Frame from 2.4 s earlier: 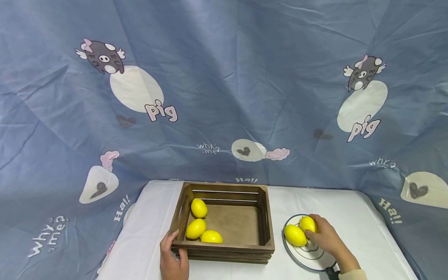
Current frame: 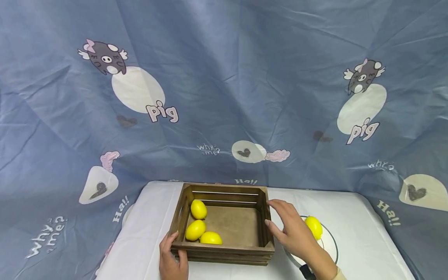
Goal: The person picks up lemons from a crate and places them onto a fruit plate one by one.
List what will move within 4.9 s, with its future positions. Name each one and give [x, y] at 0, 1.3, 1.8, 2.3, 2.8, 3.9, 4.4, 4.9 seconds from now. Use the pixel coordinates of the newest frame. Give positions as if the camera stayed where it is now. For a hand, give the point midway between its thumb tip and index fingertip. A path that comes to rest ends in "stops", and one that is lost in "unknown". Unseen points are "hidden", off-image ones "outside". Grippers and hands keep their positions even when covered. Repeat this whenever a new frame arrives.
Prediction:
right hand: [262, 212] [227, 236] [228, 235] [222, 228] [211, 226] [214, 237] [210, 237] [203, 240]

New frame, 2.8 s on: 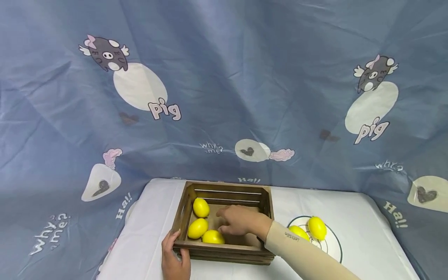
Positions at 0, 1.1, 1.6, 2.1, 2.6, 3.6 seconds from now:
right hand: [213, 225] [217, 236] [212, 236] [205, 239] [212, 239] [215, 239]

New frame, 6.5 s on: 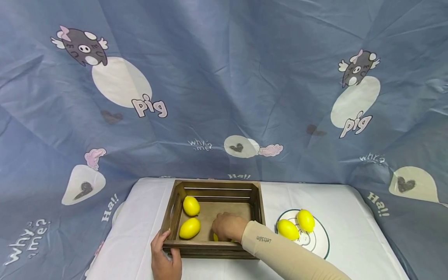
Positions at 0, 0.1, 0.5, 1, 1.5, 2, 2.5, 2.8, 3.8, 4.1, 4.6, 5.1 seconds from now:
yellow lemon: [220, 236] [220, 236] [218, 236] [217, 235] [216, 235] [215, 235] [211, 233] [210, 232] [210, 231] [210, 231] [206, 231] [200, 224]
right hand: [219, 236] [218, 235] [214, 234] [216, 235] [214, 235] [213, 234] [207, 233] [205, 233] [206, 232] [206, 232] [202, 231] [195, 223]

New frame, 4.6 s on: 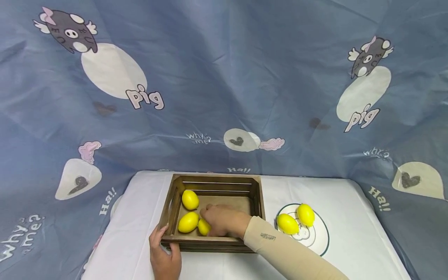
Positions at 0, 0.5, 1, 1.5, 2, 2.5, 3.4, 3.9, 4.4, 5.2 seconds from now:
yellow lemon: [205, 226] [199, 219] [210, 184] [257, 186] [294, 211] [312, 236] [308, 246] [307, 244] [313, 241] [315, 240]
right hand: [201, 226] [193, 218] [205, 185] [248, 187] [284, 210] [305, 233] [302, 246] [301, 244] [305, 237] [274, 199]

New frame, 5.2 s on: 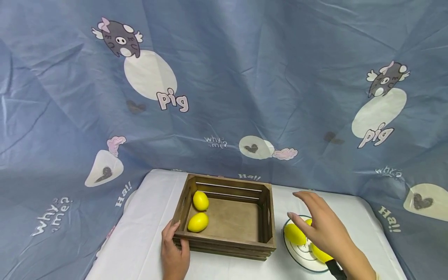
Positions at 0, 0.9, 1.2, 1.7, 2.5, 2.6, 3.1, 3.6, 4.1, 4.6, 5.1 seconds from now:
yellow lemon: [198, 222] [198, 222] [198, 222] [198, 222] [198, 224] [198, 224] [203, 230] [203, 230] [196, 231] stops
right hand: [286, 205] [236, 202] [223, 202] [204, 208] [196, 226] [196, 226] [201, 231] [202, 230] [197, 231] stops

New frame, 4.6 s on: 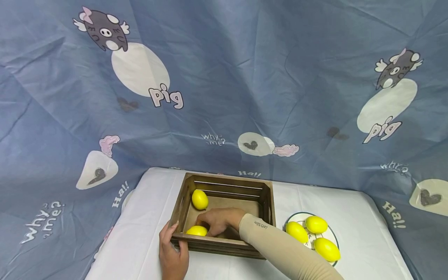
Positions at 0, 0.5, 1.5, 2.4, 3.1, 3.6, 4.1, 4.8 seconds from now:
yellow lemon: [197, 232] [196, 232] [190, 231] [199, 229] [202, 227] [200, 216] [201, 210] [215, 195]
right hand: [198, 234] [198, 232] [187, 232] [200, 232] [199, 229] [196, 217] [193, 210] [205, 196]

